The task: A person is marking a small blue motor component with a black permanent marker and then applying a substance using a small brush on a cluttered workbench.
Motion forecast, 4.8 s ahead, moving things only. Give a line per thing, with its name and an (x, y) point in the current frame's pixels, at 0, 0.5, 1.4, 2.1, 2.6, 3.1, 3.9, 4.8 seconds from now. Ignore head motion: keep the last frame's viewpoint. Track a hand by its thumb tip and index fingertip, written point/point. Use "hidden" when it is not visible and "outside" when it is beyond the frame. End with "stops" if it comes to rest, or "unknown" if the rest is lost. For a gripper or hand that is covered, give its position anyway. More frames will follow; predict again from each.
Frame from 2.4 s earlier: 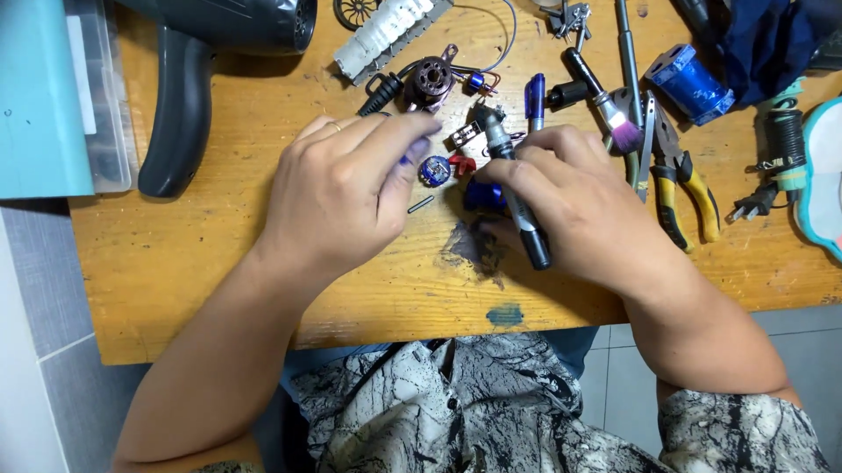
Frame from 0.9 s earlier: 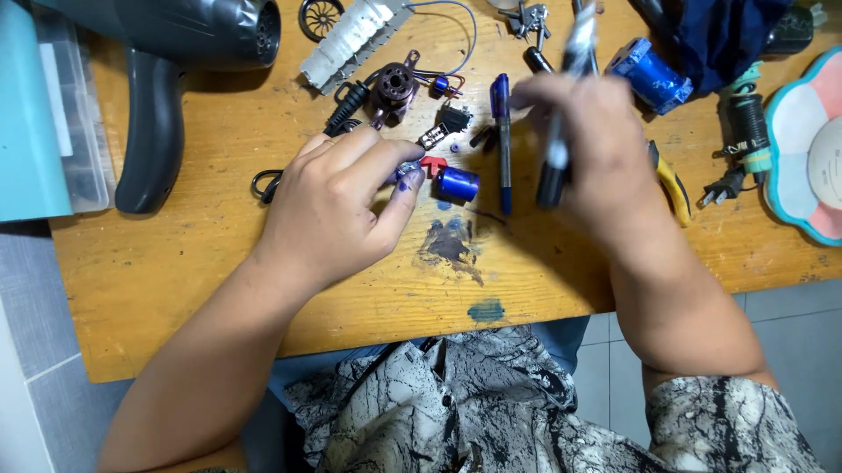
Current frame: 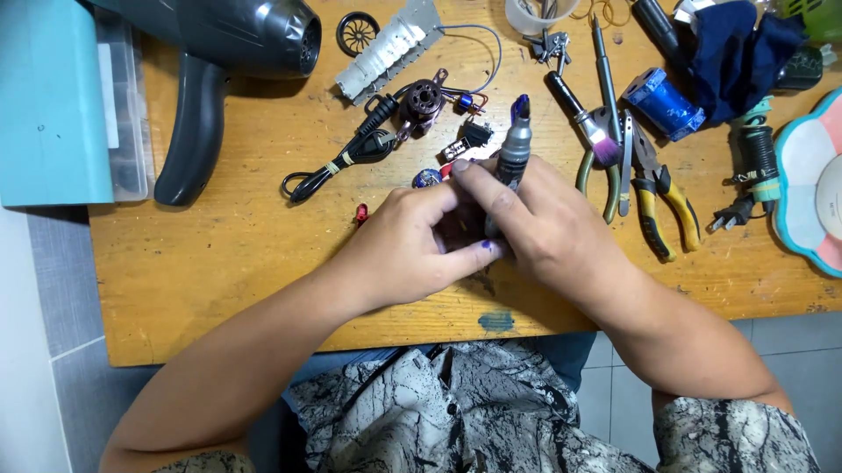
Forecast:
black permanent marker: (509, 171) (482, 187) (489, 225) (492, 220) (638, 131) (671, 150) (560, 169) (560, 169)
black marker cap: (599, 147) (622, 104) (558, 204) (541, 203) (715, 113) (736, 87) (550, 126) (550, 126)
blue and copper motor housing: (422, 100) (422, 100) (422, 100) (422, 100) (422, 100) (425, 100) (418, 127) (491, 189)
purple-bristled brush with black handle: (580, 116) (580, 116) (580, 116) (580, 116) (580, 116) (580, 116) (589, 109) (578, 175)
left hand: (491, 253)/(466, 231) (455, 239)/(447, 234) (477, 255)/(474, 223) (485, 240)/(460, 209) (441, 133)/(430, 71) (433, 123)/(419, 62) (419, 155)/(399, 75) (483, 230)/(477, 160)
right hand: (481, 205)/(468, 169) (625, 123)/(661, 87) (534, 209)/(536, 205) (529, 203)/(518, 196) (715, 107)/(679, 96) (722, 60)/(683, 94) (579, 108)/(596, 76) (530, 209)/(568, 174)

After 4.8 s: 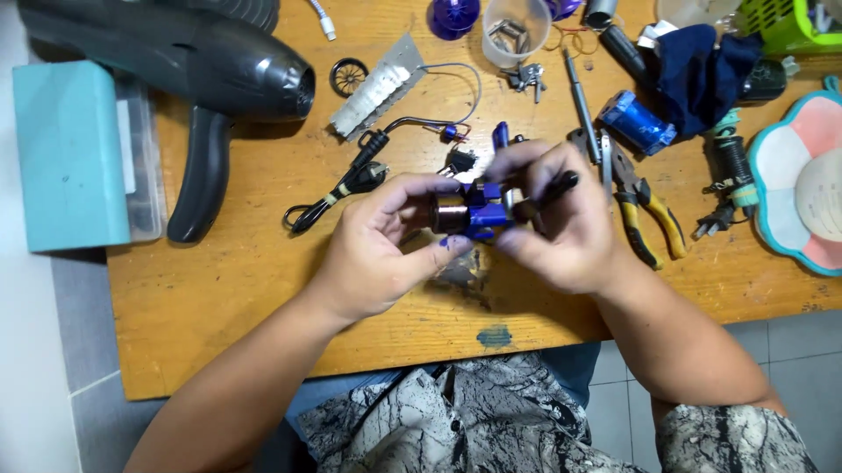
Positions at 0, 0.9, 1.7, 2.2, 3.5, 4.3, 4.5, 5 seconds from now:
blue and copper motor housing: (470, 213) (463, 211) (461, 216) (475, 216) (474, 219) (407, 155) (412, 149) hidden
purple-bristled brush with black handle: (541, 197) (539, 220) (533, 249) (552, 219) (545, 215) (593, 170) (580, 182) (569, 196)
left hand: (465, 250)/(455, 188) (449, 232)/(443, 184) (437, 219)/(434, 178) (439, 240)/(439, 174) (453, 248)/(451, 185) (418, 182)/(416, 95) (415, 170)/(429, 86) (425, 132)/(453, 130)
right hand: (506, 228)/(538, 195) (483, 242)/(524, 223) (476, 244)/(519, 245) (498, 244)/(538, 223) (497, 242)/(535, 218) (552, 165)/(588, 161) (536, 179)/(574, 175) (521, 190)/(558, 189)

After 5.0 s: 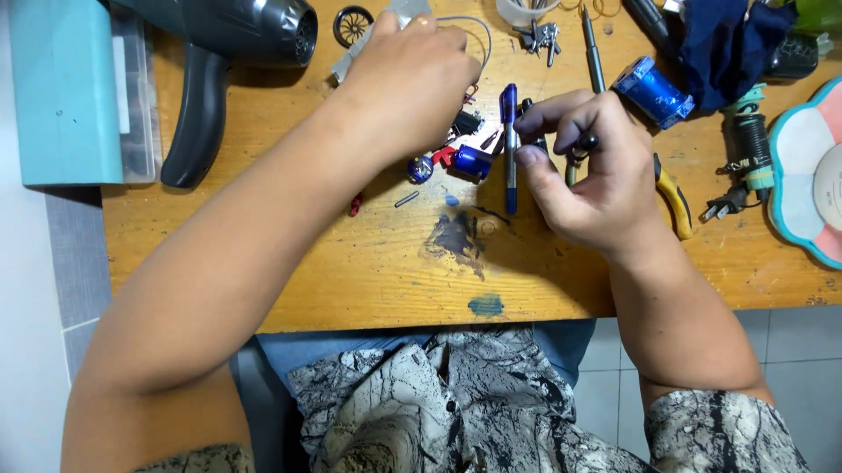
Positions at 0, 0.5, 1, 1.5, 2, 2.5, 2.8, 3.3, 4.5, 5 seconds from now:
purple-bristled brush with black handle: (578, 152) (587, 157) (591, 152) (577, 100) (546, 123) (534, 128) (533, 127) (576, 151) (559, 162) (565, 156)
small blue motor rotor with shaft: hidden hidden hidden (467, 141) (491, 165) (493, 183) (492, 191) (473, 155) (472, 154) (466, 155)
left hand: (434, 87)/(463, 88) (446, 75)/(462, 73) (448, 50)/(484, 23) (473, 169)/(473, 125) (471, 208)/(494, 144) (464, 227)/(491, 162) (476, 238)/(499, 152) (461, 197)/(465, 111) (458, 184)/(458, 109) (469, 200)/(464, 122)
right hand: (528, 147)/(567, 147) (536, 149)/(574, 152) (550, 140)/(580, 152) (577, 142)/(567, 107) (517, 168)/(542, 134) (513, 175)/(532, 137) (506, 179)/(532, 133) (585, 184)/(577, 129) (555, 158)/(542, 150) (564, 153)/(549, 139)

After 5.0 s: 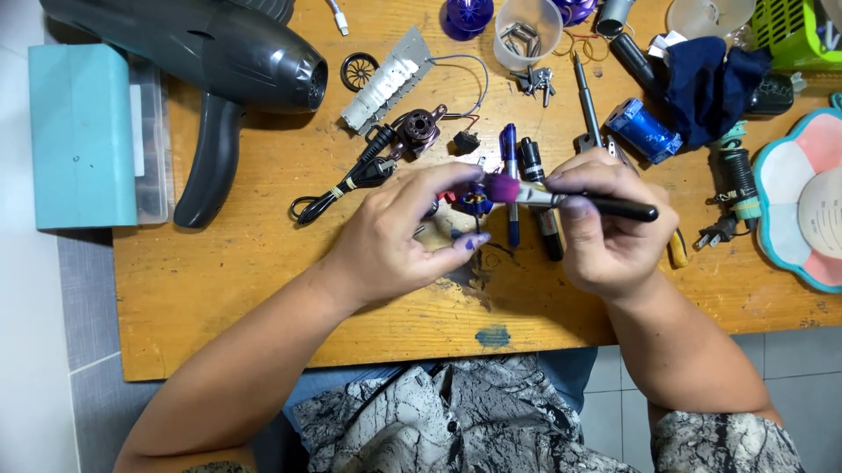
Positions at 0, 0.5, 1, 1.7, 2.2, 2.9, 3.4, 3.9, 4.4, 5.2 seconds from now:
purple-bristled brush with black handle: (567, 201) (559, 219) (565, 225) (561, 209) (559, 227) (563, 236) (550, 215) (572, 209) (566, 232) (567, 223)
right hand: (566, 199)/(551, 184) (562, 219)/(542, 202) (575, 229)/(549, 210) (568, 207)/(551, 192) (567, 232)/(544, 211) (571, 243)/(543, 220) (547, 221)/(530, 198) (571, 202)/(560, 189) (571, 237)/(547, 214) (572, 229)/(548, 208)

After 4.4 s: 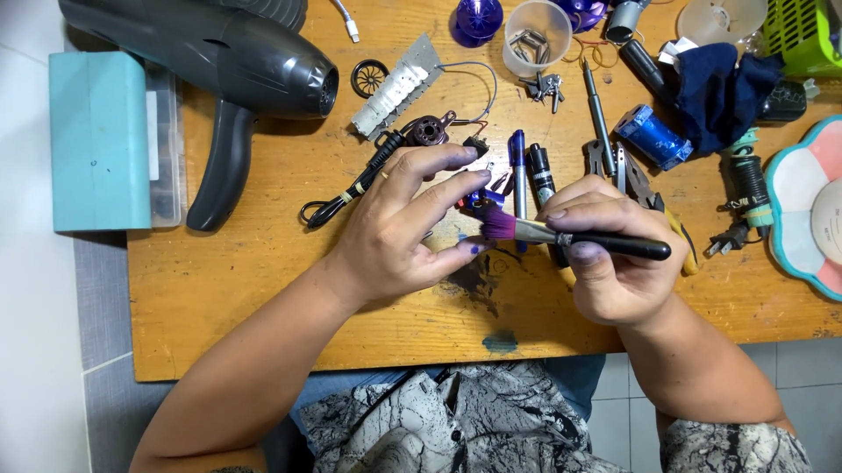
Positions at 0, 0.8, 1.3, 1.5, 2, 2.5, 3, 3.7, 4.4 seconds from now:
purple-bristled brush with black handle: (574, 239) (574, 230) (586, 217) (567, 229) (578, 211) (579, 245) (574, 264) (557, 250) (570, 228)
small blue motor rotor with shaft: (483, 202) (485, 206) (485, 206) (486, 209) (485, 212) (491, 218) (486, 213) stops
left hand: (483, 241)/(479, 175) (486, 241)/(482, 177) (491, 249)/(479, 180) (492, 252)/(485, 180) (490, 256)/(476, 188) (497, 251)/(489, 194) (490, 248)/(485, 191) (481, 256)/(487, 188) (490, 244)/(486, 186)
right hand: (579, 244)/(554, 221) (579, 236)/(555, 215) (588, 215)/(576, 198) (566, 232)/(549, 209) (573, 211)/(565, 192) (579, 257)/(557, 227) (582, 280)/(556, 249) (553, 264)/(537, 238) (573, 233)/(549, 210)

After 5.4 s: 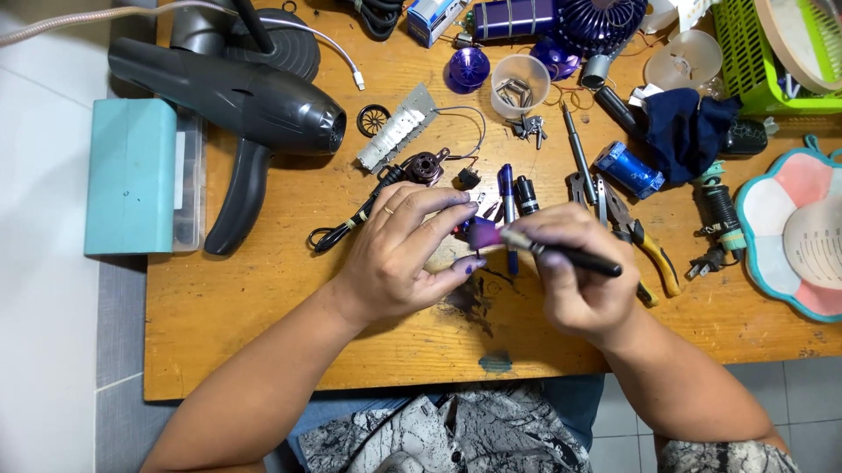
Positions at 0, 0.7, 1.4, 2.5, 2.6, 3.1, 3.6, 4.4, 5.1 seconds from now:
purple-bristled brush with black handle: (543, 250) (543, 236) (557, 242) (563, 256) (554, 247) (549, 235) (548, 262) (539, 270) (529, 277)
right hand: (546, 258)/(525, 241) (548, 234)/(532, 225) (560, 245)/(542, 229) (583, 262)/(553, 248) (561, 247)/(539, 236) (551, 231)/(523, 222) (556, 265)/(531, 253) (544, 275)/(520, 260) (534, 283)/(510, 266)

